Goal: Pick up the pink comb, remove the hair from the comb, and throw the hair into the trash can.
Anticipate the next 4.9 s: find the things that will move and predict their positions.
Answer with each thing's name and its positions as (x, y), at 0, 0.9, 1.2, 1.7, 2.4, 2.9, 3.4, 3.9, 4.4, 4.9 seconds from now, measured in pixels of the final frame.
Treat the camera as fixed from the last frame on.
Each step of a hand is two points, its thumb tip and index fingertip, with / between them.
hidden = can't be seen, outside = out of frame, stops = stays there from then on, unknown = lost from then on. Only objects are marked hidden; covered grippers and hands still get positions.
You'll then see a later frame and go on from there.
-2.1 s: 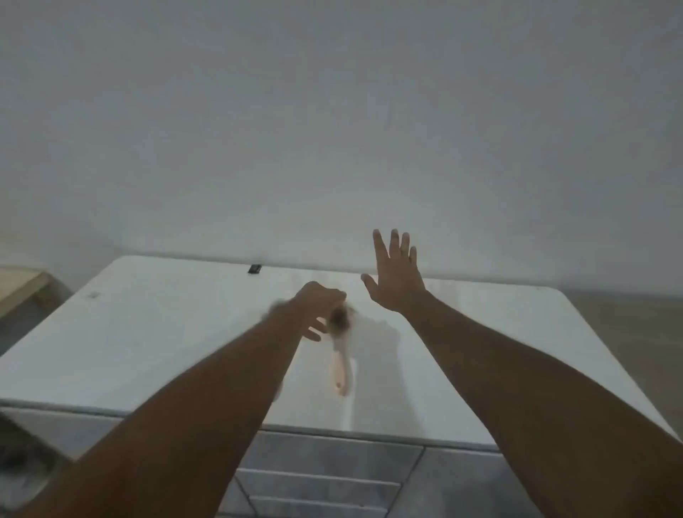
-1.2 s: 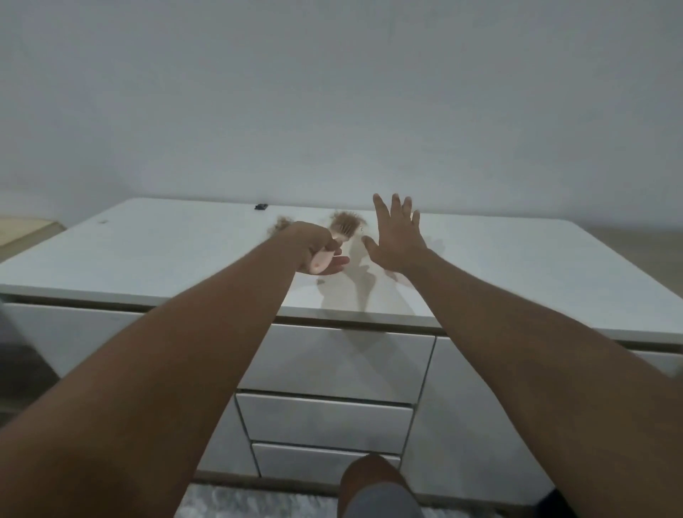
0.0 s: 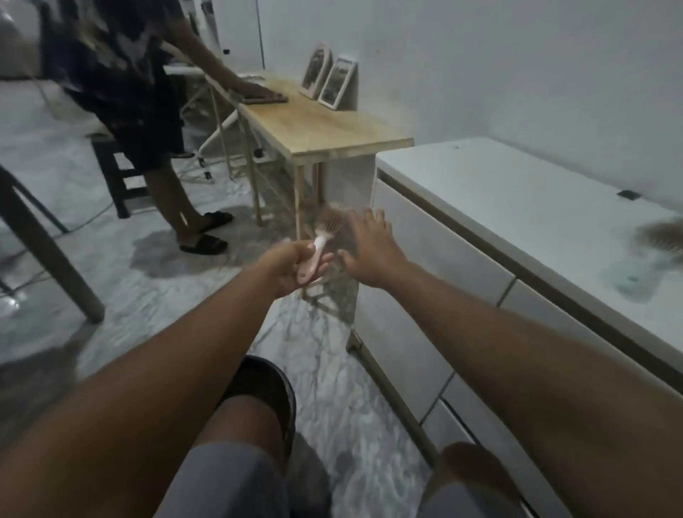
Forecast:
pink hairbrush: (320, 242) (221, 319) (209, 346) (176, 375) (174, 409) (186, 400) (180, 415) (193, 405) (194, 404) (183, 408)
clump of brown hair: (328, 220) (229, 292) (217, 318) (186, 347) (168, 391) (188, 376) (176, 395) (193, 382) (194, 380) (181, 387)
left hand: (315, 253)/(323, 251) (212, 330)/(225, 323) (203, 358)/(214, 352) (176, 382)/(182, 375) (179, 411)/(192, 410) (183, 411)/(191, 404) (180, 426)/(192, 422) (191, 414)/(200, 409) (192, 417)/(203, 406) (182, 422)/(190, 409)
right hand: (340, 249)/(352, 207) (256, 310)/(268, 272) (239, 333)/(246, 300) (207, 354)/(206, 327) (241, 360)/(238, 359) (202, 373)/(213, 357) (225, 349)/(225, 354) (207, 382)/(215, 364) (211, 354)/(210, 356) (236, 387)/(237, 380)

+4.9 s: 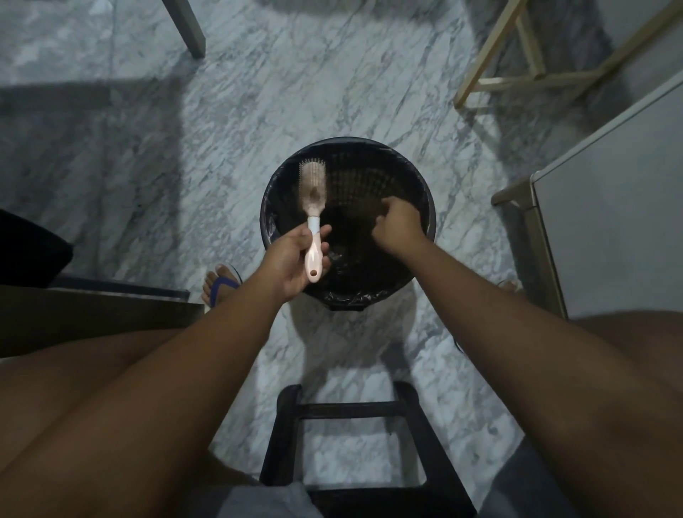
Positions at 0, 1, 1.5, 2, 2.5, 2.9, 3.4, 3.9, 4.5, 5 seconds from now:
pink hairbrush: (314, 220) (324, 221) (335, 218) (334, 220) (334, 216) (334, 222) (323, 218) (338, 226) (332, 222) (330, 225)
clump of brown hair: (313, 191) (367, 171) hidden hidden hidden hidden hidden hidden hidden hidden
left hand: (312, 238)/(320, 224) (320, 239)/(331, 227) (331, 236)/(342, 218) (330, 238)/(341, 223) (330, 234)/(342, 217) (330, 240)/(342, 223) (320, 238)/(332, 224) (332, 244)/(345, 229) (325, 239)/(339, 227) (320, 243)/(335, 231)
right hand: (383, 217)/(382, 206) (392, 152)/(388, 148) (334, 183)/(340, 174) (371, 116)/(371, 120) (345, 173)/(374, 143) (350, 181)/(355, 177) (384, 138)/(385, 138) (348, 173)/(360, 165) (398, 128)/(396, 134) (411, 99)/(408, 106)

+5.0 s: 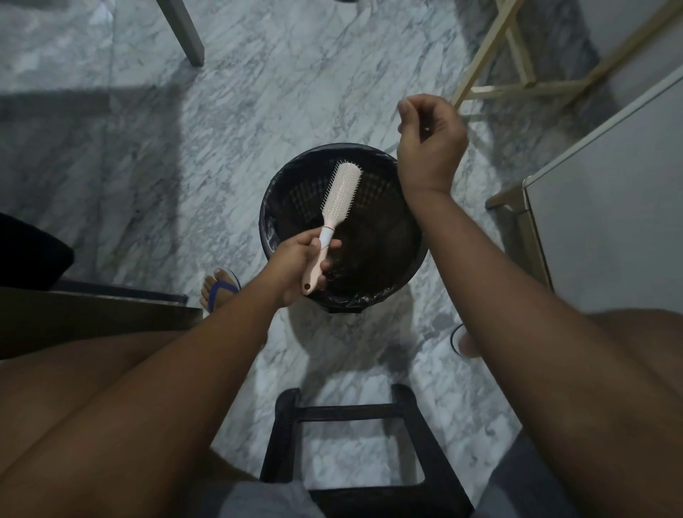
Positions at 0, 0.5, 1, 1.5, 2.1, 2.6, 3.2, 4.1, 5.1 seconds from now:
pink hairbrush: (329, 229) (328, 231) (323, 232) (320, 237) (321, 234) (333, 226) (331, 225) (318, 223) (312, 220)
left hand: (319, 246)/(333, 234) (318, 251)/(332, 236) (316, 250)/(327, 236) (312, 252)/(325, 241) (318, 249)/(329, 239) (328, 244)/(341, 230) (329, 246)/(344, 232) (317, 242)/(329, 230) (312, 239)/(322, 223)
right hand: (406, 106)/(404, 114) (354, 170)/(353, 163) (361, 125)/(359, 126) (360, 137)/(359, 130) (349, 175)/(347, 180) (312, 200)/(346, 151) (385, 147)/(375, 156) (382, 210)/(375, 209) (369, 197)/(366, 222)

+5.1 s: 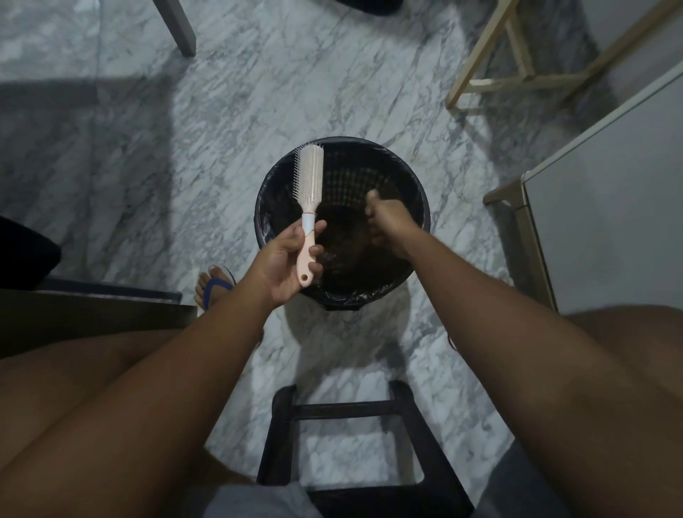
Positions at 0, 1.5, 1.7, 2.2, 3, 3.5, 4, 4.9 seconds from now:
pink hairbrush: (308, 216) (321, 220) (333, 224) (328, 224) (329, 229) (322, 220) (328, 223) (325, 217)
left hand: (309, 235)/(319, 219) (318, 238)/(330, 224) (329, 243)/(341, 229) (324, 244)/(337, 230) (325, 249)/(339, 234) (319, 238)/(333, 228) (324, 240)/(336, 226) (323, 235)/(338, 222)
right hand: (367, 193)/(364, 218) (340, 170)/(362, 161) (323, 172)/(340, 152) (358, 144)/(346, 158) (357, 183)/(356, 195) (365, 207)/(371, 211) (326, 191)/(345, 176) (343, 181)/(344, 184)

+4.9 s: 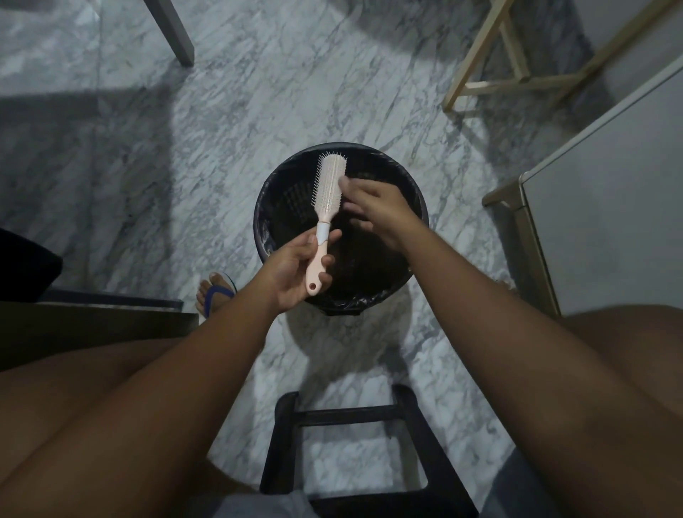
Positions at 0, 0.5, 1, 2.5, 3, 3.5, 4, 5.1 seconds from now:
pink hairbrush: (323, 223) (310, 229) (322, 221) (334, 233) (326, 225) (329, 230) stops
left hand: (321, 241)/(336, 228) (310, 250)/(322, 235) (319, 241)/(335, 228) (326, 252)/(340, 241) (325, 243)/(337, 233) (327, 249)/(340, 240) stops
right hand: (340, 186)/(341, 189) (371, 195)/(368, 201) (353, 220)/(350, 234) (360, 151)/(355, 171) (321, 210)/(334, 174) (369, 165)/(360, 173) (345, 191)/(347, 192) (367, 173)/(355, 181)

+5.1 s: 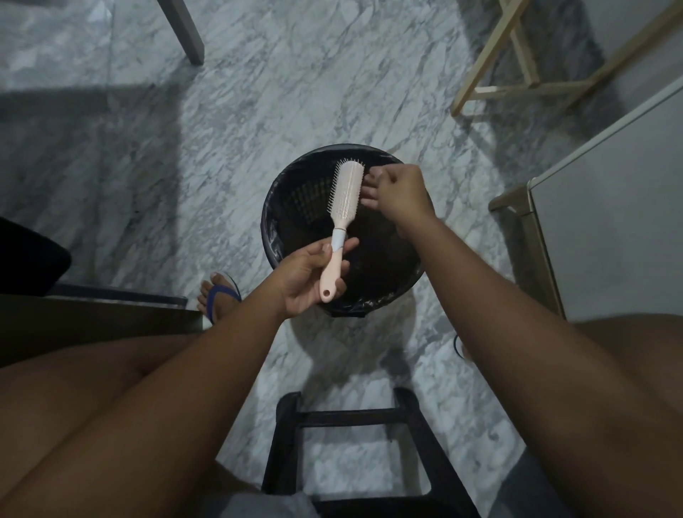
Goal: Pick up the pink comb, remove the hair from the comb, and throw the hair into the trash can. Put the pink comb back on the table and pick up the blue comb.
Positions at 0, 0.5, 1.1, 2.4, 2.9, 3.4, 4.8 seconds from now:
pink hairbrush: (339, 231) (335, 227) (342, 230) (335, 204) (335, 251) (411, 123) hidden
left hand: (335, 249)/(351, 242) (333, 248)/(350, 237) (339, 252)/(353, 241) (334, 219)/(347, 219) (333, 265)/(339, 262) (406, 140)/(412, 142) unknown
right hand: (378, 175)/(365, 183) (380, 169)/(375, 170) (363, 171)/(367, 167) (378, 176)/(393, 133) (365, 246)/(378, 209) (471, 138)/(497, 63) unknown

